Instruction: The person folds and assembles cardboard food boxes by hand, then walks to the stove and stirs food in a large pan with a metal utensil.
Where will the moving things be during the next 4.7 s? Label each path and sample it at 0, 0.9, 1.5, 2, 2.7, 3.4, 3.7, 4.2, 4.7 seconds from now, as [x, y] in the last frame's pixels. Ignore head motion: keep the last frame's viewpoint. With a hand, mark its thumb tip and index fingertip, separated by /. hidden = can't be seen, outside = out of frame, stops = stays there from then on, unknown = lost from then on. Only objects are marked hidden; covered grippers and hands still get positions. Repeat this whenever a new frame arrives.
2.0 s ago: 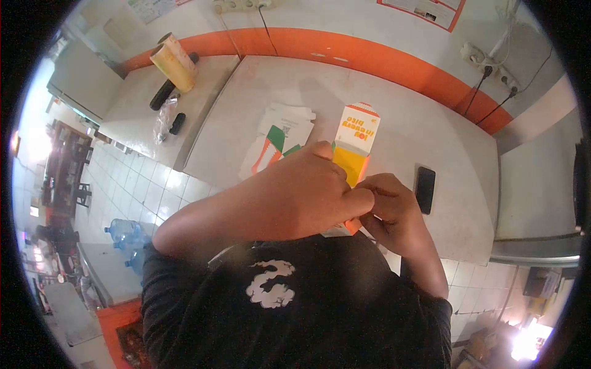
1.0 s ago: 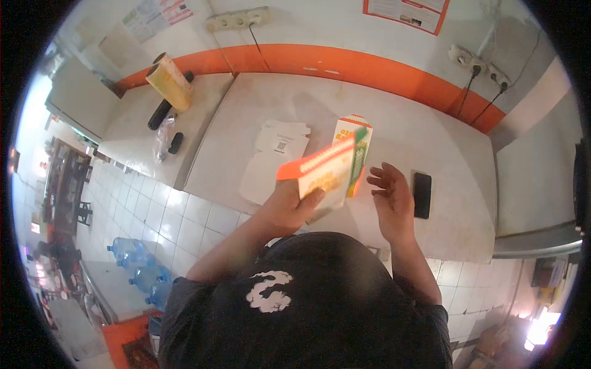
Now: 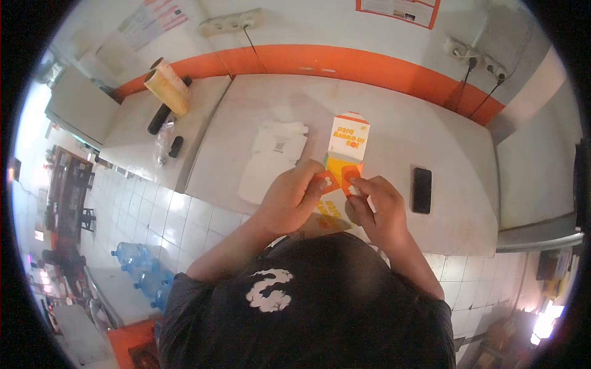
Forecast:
orange, yellow and green printed food box: [335, 201] [355, 159] [369, 176] [378, 172] [375, 170] [355, 164] [356, 153] [347, 154] [339, 145]
left hand: [323, 185]/[319, 180] [333, 213]/[340, 197] [336, 202]/[340, 173] [328, 200]/[341, 187] [345, 240]/[348, 226] [322, 199]/[319, 184] [325, 193]/[329, 173] [336, 167]/[334, 142] [331, 161]/[326, 148]
right hand: [355, 198]/[354, 185] [356, 228]/[350, 218] [357, 200]/[364, 174] [368, 202]/[372, 191] [354, 229]/[354, 212] [358, 196]/[360, 195] [355, 189]/[358, 170] [354, 170]/[362, 152] [348, 146]/[353, 123]

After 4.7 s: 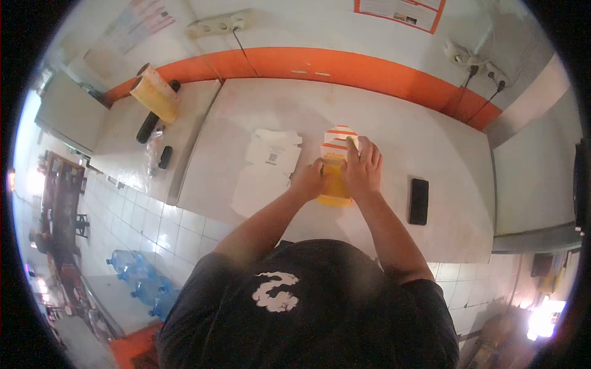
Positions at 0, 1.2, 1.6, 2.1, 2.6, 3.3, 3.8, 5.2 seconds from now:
orange, yellow and green printed food box: [337, 171] [253, 166] [157, 163] stops
orange, yellow and green printed food box: [268, 171] [234, 170] [204, 175] [185, 169] [186, 144] [164, 172] [161, 178] [132, 185]
orange, yellow and green printed food box: hidden hidden hidden hidden [231, 183] [192, 173] [151, 163] [151, 163]
left hand: [326, 175]/[321, 160] [245, 197]/[247, 193] [220, 177]/[225, 169] [201, 174]/[200, 162] [199, 149]/[198, 127] [173, 166]/[156, 130] [196, 196]/[201, 188] [174, 198]/[169, 188]
right hand: [344, 162]/[350, 138] [309, 174]/[319, 159] [237, 194]/[250, 151] [234, 191]/[243, 143] [254, 214]/[257, 195] [223, 183]/[231, 171] [212, 175]/[222, 163] [193, 198]/[193, 186]

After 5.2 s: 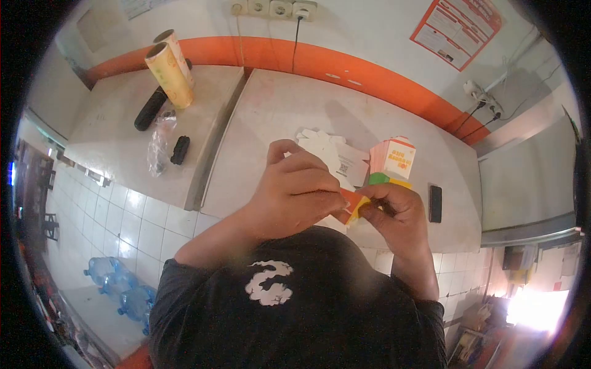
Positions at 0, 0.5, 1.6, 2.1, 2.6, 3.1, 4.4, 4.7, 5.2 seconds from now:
orange, yellow and green printed food box: [350, 204] [352, 208] [351, 185] [344, 202] [357, 207] [356, 212] [342, 220] [354, 229] [352, 231]
left hand: [336, 214]/[341, 203] [335, 211]/[342, 201] [321, 195]/[327, 153] [328, 206]/[334, 191] [348, 219]/[347, 198] [345, 226]/[336, 199] [326, 206]/[318, 198] [346, 228]/[349, 224] [345, 228]/[348, 224]
right hand: [359, 211]/[356, 197] [363, 216]/[355, 200] [360, 216]/[369, 174] [371, 204]/[371, 192] [367, 216]/[367, 210] [359, 218]/[361, 214] [373, 222]/[365, 209] [370, 234]/[368, 223] [366, 229]/[370, 217]

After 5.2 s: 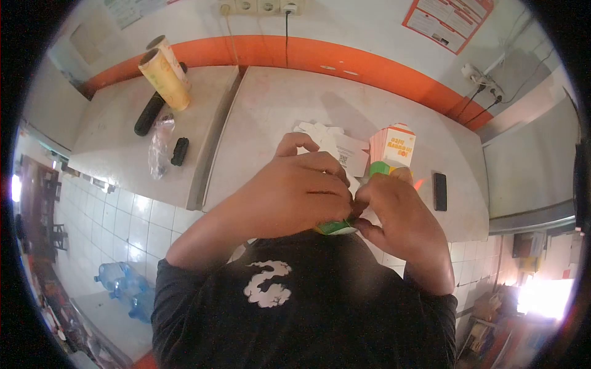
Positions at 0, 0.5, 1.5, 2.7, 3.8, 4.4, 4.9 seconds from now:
orange, yellow and green printed food box: [342, 221] [340, 222] [342, 178] [334, 212] [350, 172] [391, 219] [432, 190]
left hand: [333, 218]/[336, 214] [328, 220]/[334, 210] [323, 186]/[315, 162] [341, 233]/[359, 208] [344, 190]/[346, 173] [382, 202]/[384, 196] [435, 229]/[441, 224]
right hand: [357, 218]/[360, 206] [357, 224]/[354, 215] [352, 230]/[350, 182] [350, 237]/[347, 225] [374, 181]/[389, 175] [405, 209]/[398, 199] [441, 225]/[438, 217]

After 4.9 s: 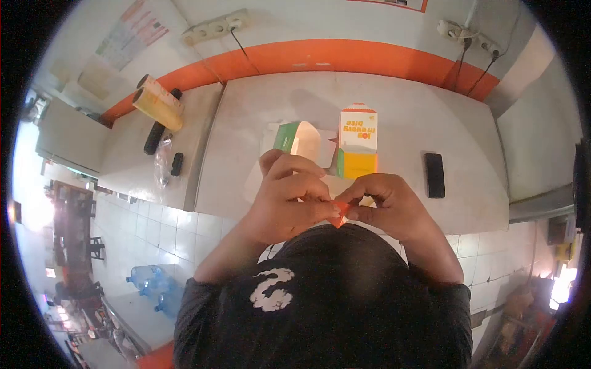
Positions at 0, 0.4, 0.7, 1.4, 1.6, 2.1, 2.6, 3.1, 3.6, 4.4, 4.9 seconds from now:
orange, yellow and green printed food box: [319, 171] [344, 177] [354, 184] [386, 168] [387, 182] [403, 152] [411, 156] [391, 165] [385, 178] [365, 183] [365, 147]
left hand: [331, 220]/[329, 213] [361, 219]/[355, 186] [333, 173]/[330, 147] [354, 180]/[371, 159] [351, 184]/[364, 170] [368, 190]/[371, 176] [362, 187]/[362, 172] [368, 200]/[358, 185] [353, 202]/[350, 170] [336, 192]/[339, 178] [357, 160]/[346, 137]
right hand: [347, 215]/[340, 204] [368, 221]/[363, 211] [365, 180]/[375, 137] [386, 175]/[392, 153] [394, 174]/[398, 170] [386, 192]/[393, 189] [394, 198]/[404, 198] [385, 203]/[392, 199] [383, 190]/[386, 179] [363, 201]/[365, 182] [370, 165]/[379, 147]

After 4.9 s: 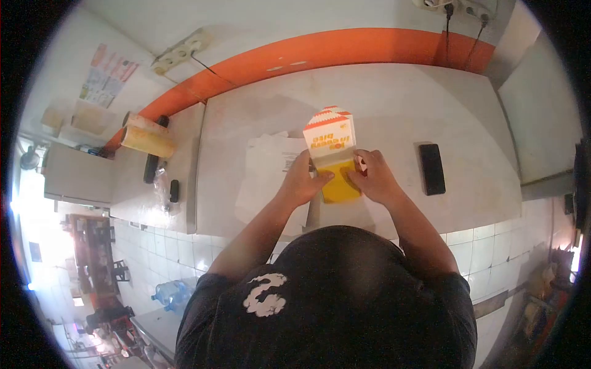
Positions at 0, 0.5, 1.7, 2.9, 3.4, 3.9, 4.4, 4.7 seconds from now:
orange, yellow and green printed food box: [334, 161] [339, 161] [297, 179] stops
orange, yellow and green printed food box: [272, 175] [272, 175] [253, 184] [270, 224] [283, 240] [281, 252] [281, 211] [281, 219]
left hand: [332, 174]/[319, 148] [333, 164]/[323, 145] [241, 208]/[241, 203] [271, 231]/[264, 215] [270, 241]/[263, 235] [272, 248]/[270, 247] [253, 220]/[250, 195] [261, 242]/[250, 225]
right hand: [348, 176]/[356, 154] [333, 148]/[332, 140] [283, 199]/[270, 164] [296, 234]/[286, 222] [299, 234]/[292, 225] [297, 247]/[284, 239] [310, 213]/[313, 144] [311, 240]/[295, 198]

